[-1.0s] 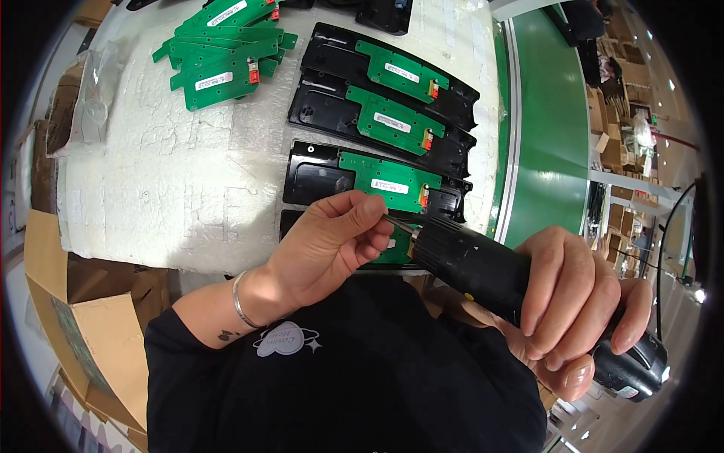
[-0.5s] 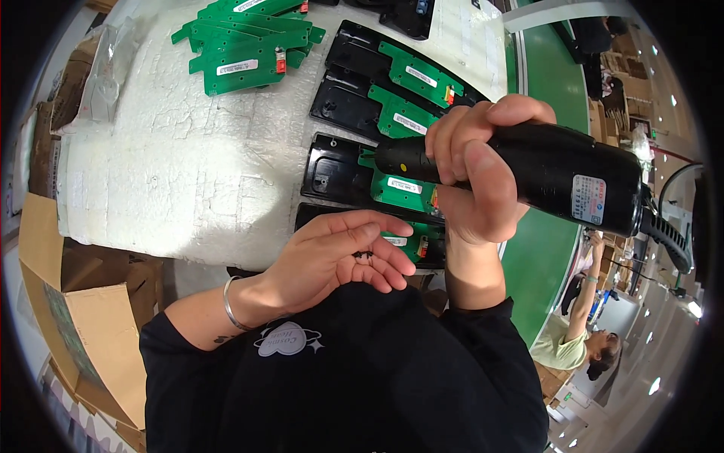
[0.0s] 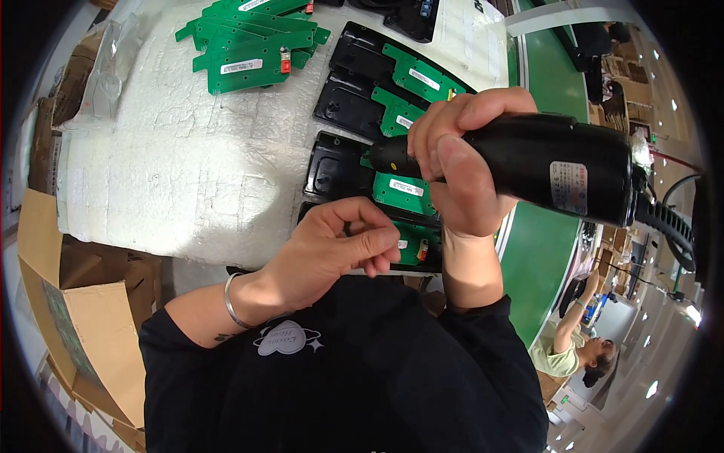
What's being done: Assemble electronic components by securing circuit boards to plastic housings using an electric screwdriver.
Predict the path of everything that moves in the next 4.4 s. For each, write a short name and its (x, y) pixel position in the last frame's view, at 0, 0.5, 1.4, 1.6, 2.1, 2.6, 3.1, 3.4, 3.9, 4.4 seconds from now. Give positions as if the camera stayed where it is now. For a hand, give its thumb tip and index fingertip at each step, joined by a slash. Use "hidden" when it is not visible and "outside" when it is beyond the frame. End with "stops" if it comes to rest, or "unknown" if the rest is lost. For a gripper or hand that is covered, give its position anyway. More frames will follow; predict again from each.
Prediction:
black electric screwdriver: (515, 162) (550, 300) (534, 252) (530, 259) (546, 306) (555, 268) (555, 216) (557, 220) (556, 298) (559, 203)
left hand: (384, 225)/(388, 231) (394, 205)/(410, 209) (409, 244)/(418, 254) (403, 240)/(411, 243) (411, 220)/(424, 225) (425, 220)/(445, 236) (426, 241)/(433, 248) (416, 221)/(425, 220) (427, 212)/(440, 223) (433, 257)/(444, 252)
right hand: (449, 138)/(472, 105) (588, 376)/(626, 342) (502, 239)/(533, 218) (486, 246)/(521, 226) (574, 361)/(608, 333) (561, 280)/(596, 249) (536, 198)/(553, 175) (545, 207)/(562, 177) (576, 360)/(612, 334) (543, 181)/(564, 156)

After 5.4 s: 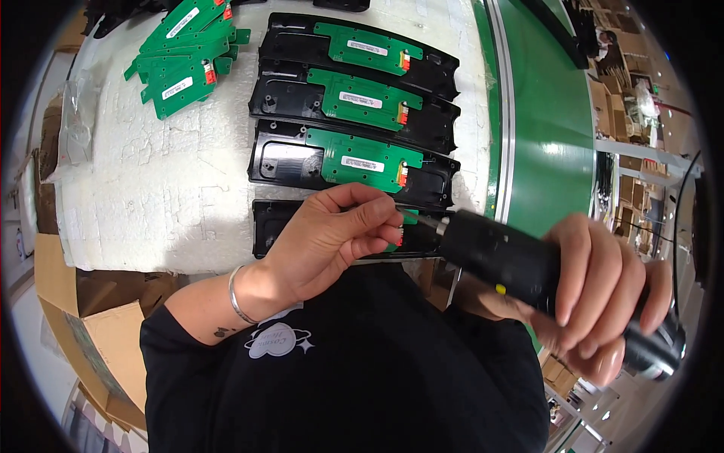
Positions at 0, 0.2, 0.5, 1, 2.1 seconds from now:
black electric screwdriver: (552, 283) (544, 297) (547, 272) (532, 218) (544, 302)
handful of small black screws: hidden hidden (385, 249) (356, 240) hidden
left hand: (378, 199)/(390, 204) (384, 202)/(395, 216) (391, 209)/(421, 225) (387, 234)/(393, 251) (403, 202)/(430, 218)
right hand: (592, 349)/(644, 314) (577, 386)/(625, 348) (558, 304)/(602, 268) (496, 205)/(528, 172) (557, 364)/(617, 337)

